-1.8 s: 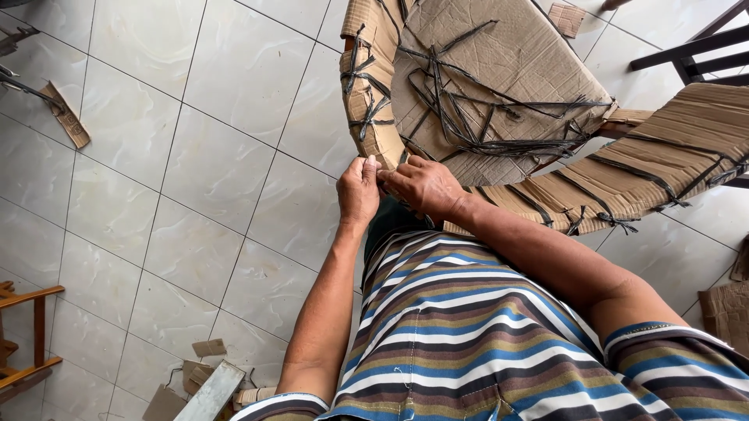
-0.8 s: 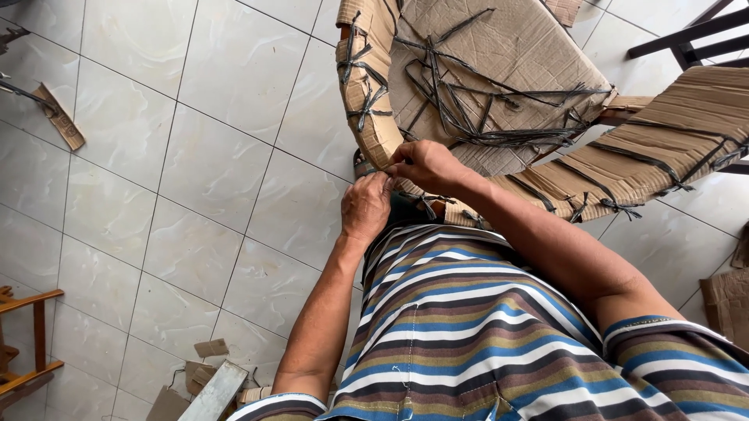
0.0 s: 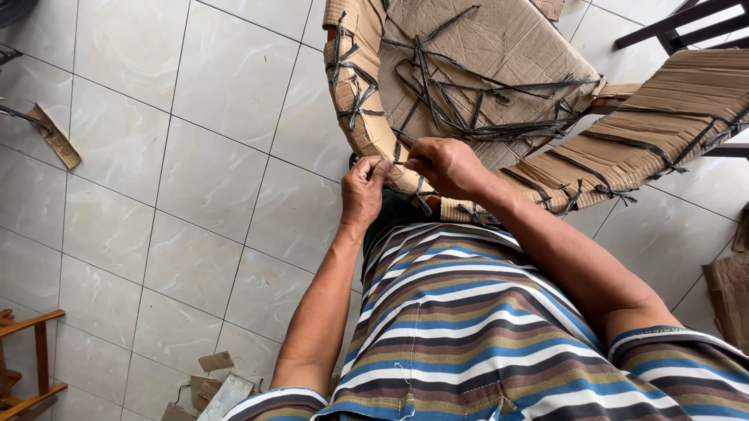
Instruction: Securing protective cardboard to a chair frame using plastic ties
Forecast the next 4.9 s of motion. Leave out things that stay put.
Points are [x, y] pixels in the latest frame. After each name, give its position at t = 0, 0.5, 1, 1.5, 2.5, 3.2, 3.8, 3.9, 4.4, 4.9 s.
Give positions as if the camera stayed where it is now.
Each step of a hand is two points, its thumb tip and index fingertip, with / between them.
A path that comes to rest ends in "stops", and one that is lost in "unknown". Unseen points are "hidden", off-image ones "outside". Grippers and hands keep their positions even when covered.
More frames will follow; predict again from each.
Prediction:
black plastic tie: [398, 163] [386, 162] [374, 154] [377, 154] [386, 162] [387, 165] [396, 160] stops
left hand: [386, 160]/[389, 172] [398, 163]/[396, 162] [382, 151]/[382, 152] [386, 171]/[371, 151] [382, 168]/[383, 164] [376, 172]/[375, 181] [359, 101]/[324, 86] [357, 99]/[325, 86] stops
right hand: [409, 165]/[411, 164] [390, 147]/[382, 136] [386, 161]/[385, 160] [386, 160]/[382, 155] [389, 159]/[392, 168] [392, 156]/[397, 160] [442, 151]/[439, 149] [446, 152]/[446, 146] [428, 150]/[431, 135] [425, 123]/[419, 118]

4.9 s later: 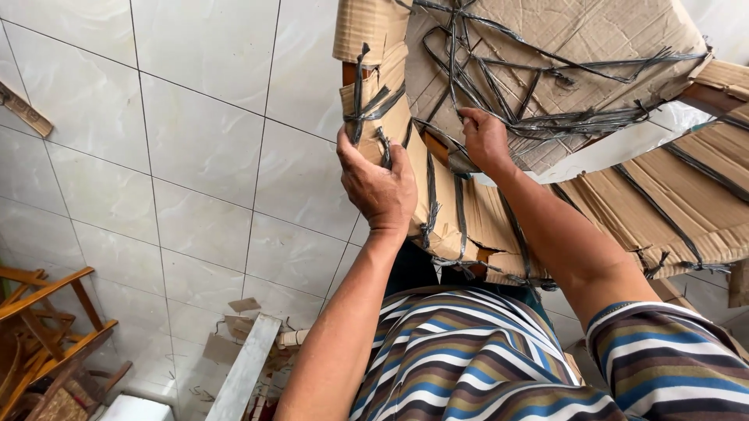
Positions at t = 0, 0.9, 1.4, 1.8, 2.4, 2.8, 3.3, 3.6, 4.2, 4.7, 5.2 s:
black plastic tie: [456, 99] [424, 126] [398, 164] [358, 197] [419, 188] [436, 218] [442, 222] [451, 218] [414, 210] [400, 201] [413, 227]
left hand: [391, 146]/[344, 129] [395, 134]/[404, 132] [380, 160]/[389, 163] [343, 199]/[355, 195] [396, 223]/[402, 221] [439, 224]/[450, 223] [436, 228]/[441, 229] [429, 227]/[430, 222] [416, 208]/[419, 216] [396, 182]/[405, 194] [420, 234]/[412, 227]
right hand: [467, 122]/[459, 113] [429, 142]/[416, 140] [448, 150]/[452, 155] [500, 160]/[505, 167] [467, 218]/[471, 206] [442, 230]/[448, 225] [463, 217]/[467, 219] [483, 206]/[486, 209] [417, 224]/[420, 203] [413, 232]/[414, 228] [416, 220]/[415, 215]

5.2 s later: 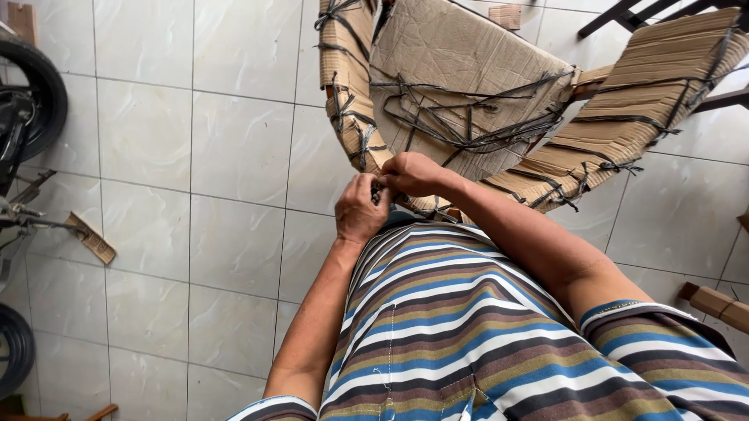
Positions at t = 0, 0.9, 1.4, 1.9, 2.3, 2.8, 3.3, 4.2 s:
black plastic tie: [379, 187] [382, 181] [378, 183] [381, 187] [386, 179] [410, 167] [375, 163] [373, 163]
left hand: [384, 188]/[376, 181] [382, 190]/[377, 194] [382, 192]/[376, 191] [384, 193]/[380, 195] [371, 197]/[369, 206] [396, 176]/[394, 170] [387, 169]/[389, 177] [384, 181]/[367, 156]
right hand: [380, 182]/[382, 184] [379, 178]/[378, 181] [378, 178]/[377, 182] [384, 177]/[384, 178] [404, 164]/[413, 166] [440, 160]/[444, 164] [395, 152]/[387, 145] [386, 171]/[387, 168]

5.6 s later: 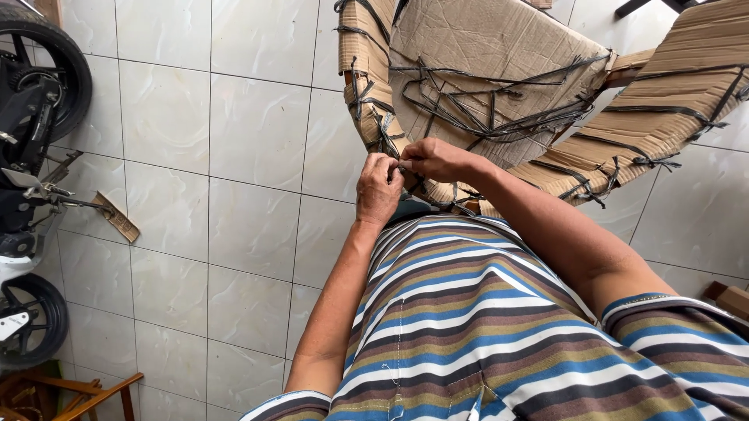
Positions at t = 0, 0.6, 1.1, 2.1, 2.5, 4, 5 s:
black plastic tie: hidden hidden hidden hidden hidden [505, 189] [600, 257]
left hand: [396, 172]/[395, 165] [402, 171]/[400, 171] [401, 172]/[398, 173] [381, 112]/[346, 99] [374, 109]/[342, 97] [523, 202]/[525, 174] [596, 249]/[586, 252]
right hand: [404, 165]/[407, 173] [405, 163]/[406, 168] [406, 154]/[410, 158] [471, 154]/[470, 155] [459, 141]/[453, 134] [515, 192]/[506, 176] [604, 270]/[585, 266]

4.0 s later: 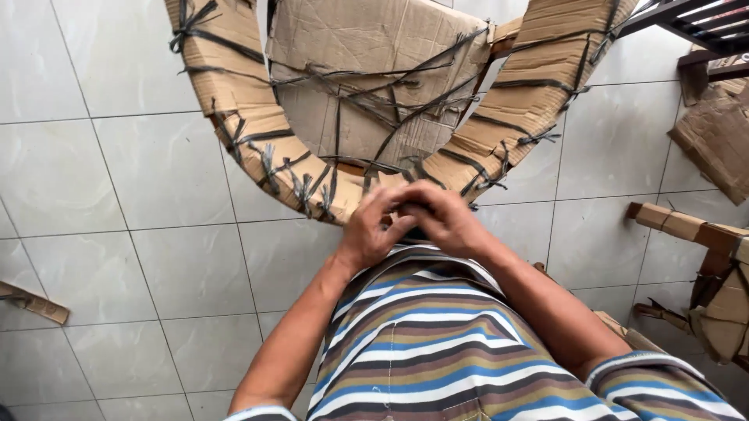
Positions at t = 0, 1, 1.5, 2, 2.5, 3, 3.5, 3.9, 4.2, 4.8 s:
black plastic tie: [396, 210] [501, 251] [494, 221] [441, 140] [443, 140] [492, 112] [542, 137] [553, 154] [568, 145] [541, 162]
left hand: [416, 220]/[412, 189] [494, 247]/[487, 250] [437, 154]/[434, 158] [435, 144]/[434, 149] [450, 117]/[451, 124] [470, 67]/[477, 87] [566, 88]/[561, 105] [574, 129]/[564, 133] [586, 150]/[580, 153] [541, 157]/[539, 161]
right hand: [405, 211]/[392, 199] [508, 261]/[491, 261] [539, 236]/[533, 231] [468, 182]/[464, 183] [471, 196]/[473, 200] [544, 190]/[532, 198] [542, 173]/[539, 177] [552, 163]/[555, 169] [540, 157]/[540, 163] [549, 170]/[555, 185]

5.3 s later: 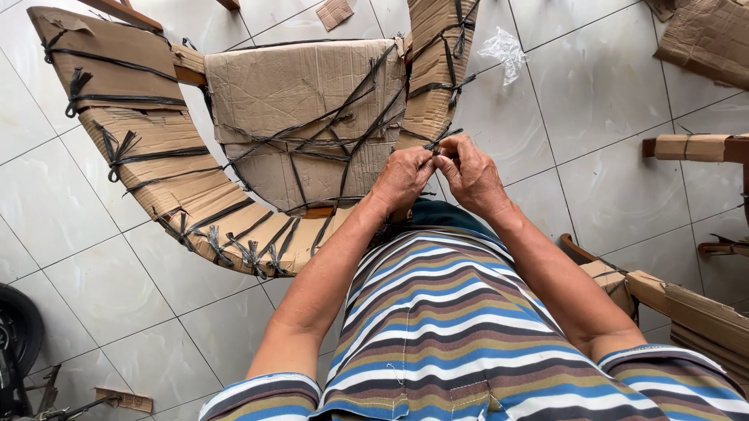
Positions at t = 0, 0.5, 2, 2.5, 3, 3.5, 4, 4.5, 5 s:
black plastic tie: [434, 152] [423, 148] [453, 164] [443, 162] [433, 144] [423, 146] [415, 142] [420, 151] [420, 150]
left hand: [437, 157]/[431, 170] [422, 132]/[416, 150] [430, 154]/[433, 163] [431, 155]/[432, 159] [436, 160]/[438, 160] [434, 152]/[434, 154] [423, 153]/[421, 143] [429, 159]/[430, 153] [426, 153]/[428, 148]
right hand: [437, 156]/[443, 144] [426, 162]/[422, 156] [485, 160]/[484, 170] [462, 154]/[466, 164] [455, 126]/[445, 130] [432, 157]/[432, 158] [421, 158]/[422, 144] [438, 145]/[427, 157] [431, 159]/[430, 156]

